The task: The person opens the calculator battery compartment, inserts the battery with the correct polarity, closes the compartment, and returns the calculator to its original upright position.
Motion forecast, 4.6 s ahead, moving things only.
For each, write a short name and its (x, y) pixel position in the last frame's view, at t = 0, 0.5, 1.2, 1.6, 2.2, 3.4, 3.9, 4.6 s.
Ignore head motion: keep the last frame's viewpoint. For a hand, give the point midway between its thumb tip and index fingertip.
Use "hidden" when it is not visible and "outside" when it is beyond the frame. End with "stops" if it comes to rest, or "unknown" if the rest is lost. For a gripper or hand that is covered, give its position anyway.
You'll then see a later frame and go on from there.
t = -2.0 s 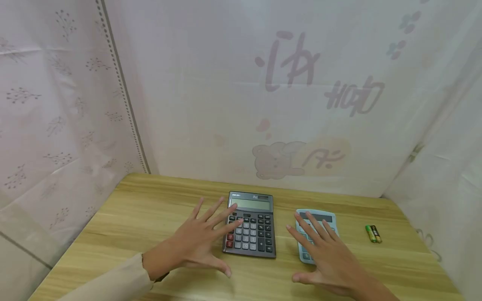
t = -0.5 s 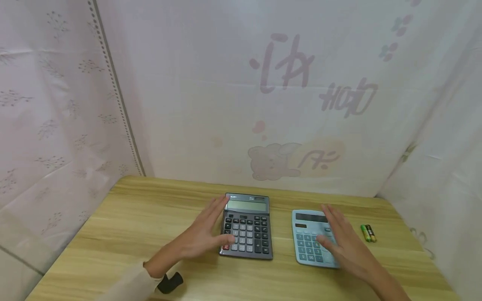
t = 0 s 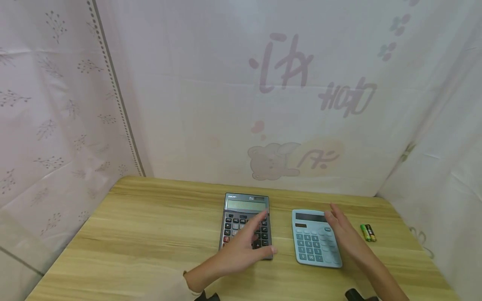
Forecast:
light blue calculator: (316, 238) (316, 238) (312, 241) (308, 244) (304, 250) (301, 247) (300, 244) (301, 240)
left hand: (281, 225) (303, 242) (305, 246) (300, 250) (294, 256) (288, 257) (287, 254) (287, 250)
right hand: (337, 206) (336, 207) (330, 210) (327, 213) (323, 218) (327, 218) (328, 217) (332, 214)

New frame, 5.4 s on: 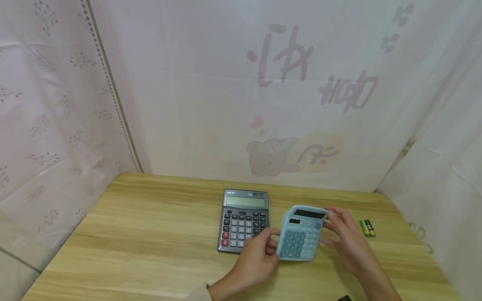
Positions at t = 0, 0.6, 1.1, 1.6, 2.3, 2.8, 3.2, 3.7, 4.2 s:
light blue calculator: (301, 234) (303, 235) (307, 237) (312, 240) (316, 240) (311, 244) (308, 243) (306, 247) (305, 247)
left hand: (288, 246) (290, 249) (294, 252) (300, 252) (298, 250) (293, 251) (291, 251) (291, 255) (292, 259)
right hand: (334, 210) (334, 213) (339, 222) (349, 223) (347, 227) (343, 232) (342, 238) (338, 241) (338, 240)

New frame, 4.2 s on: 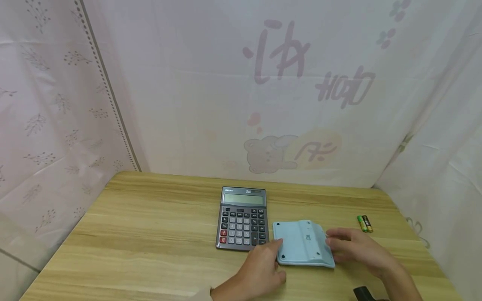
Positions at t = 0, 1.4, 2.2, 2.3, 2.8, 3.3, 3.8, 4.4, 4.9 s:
left hand: (290, 255) (293, 246) (301, 245) stops
right hand: (335, 236) (332, 233) (317, 235) (317, 235) (317, 235) (318, 235) (318, 234) (315, 235) (316, 240)

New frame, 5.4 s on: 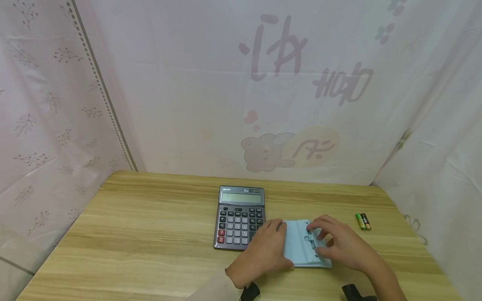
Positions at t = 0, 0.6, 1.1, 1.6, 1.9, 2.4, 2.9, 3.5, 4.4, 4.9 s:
light blue battery cover: (314, 240) (315, 239) (318, 238) (327, 232) (334, 231) (340, 233) stops
right hand: (318, 241) (319, 240) (323, 237) (333, 233) (340, 231) (347, 233) (346, 234) (346, 235) (348, 234) (363, 227)

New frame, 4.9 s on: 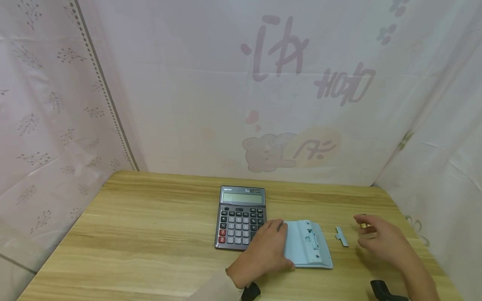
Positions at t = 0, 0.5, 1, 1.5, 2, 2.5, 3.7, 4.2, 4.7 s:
green and gold battery: (360, 219) (360, 219) (360, 219) (362, 221) (360, 223) (357, 227) (353, 228) (344, 228) (335, 227)
right hand: (364, 227) (375, 223) (377, 220) (372, 220) (370, 222) (366, 225) (359, 229) (350, 229) (341, 228)

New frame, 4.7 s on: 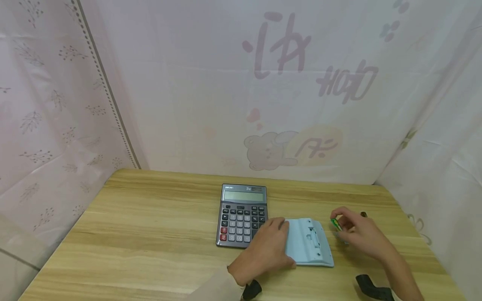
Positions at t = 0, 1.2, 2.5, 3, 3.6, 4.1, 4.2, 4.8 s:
green and gold battery: (337, 225) (322, 232) (313, 234) stops
right hand: (342, 226) (328, 233) (317, 223) (318, 227) (320, 239) (321, 244) stops

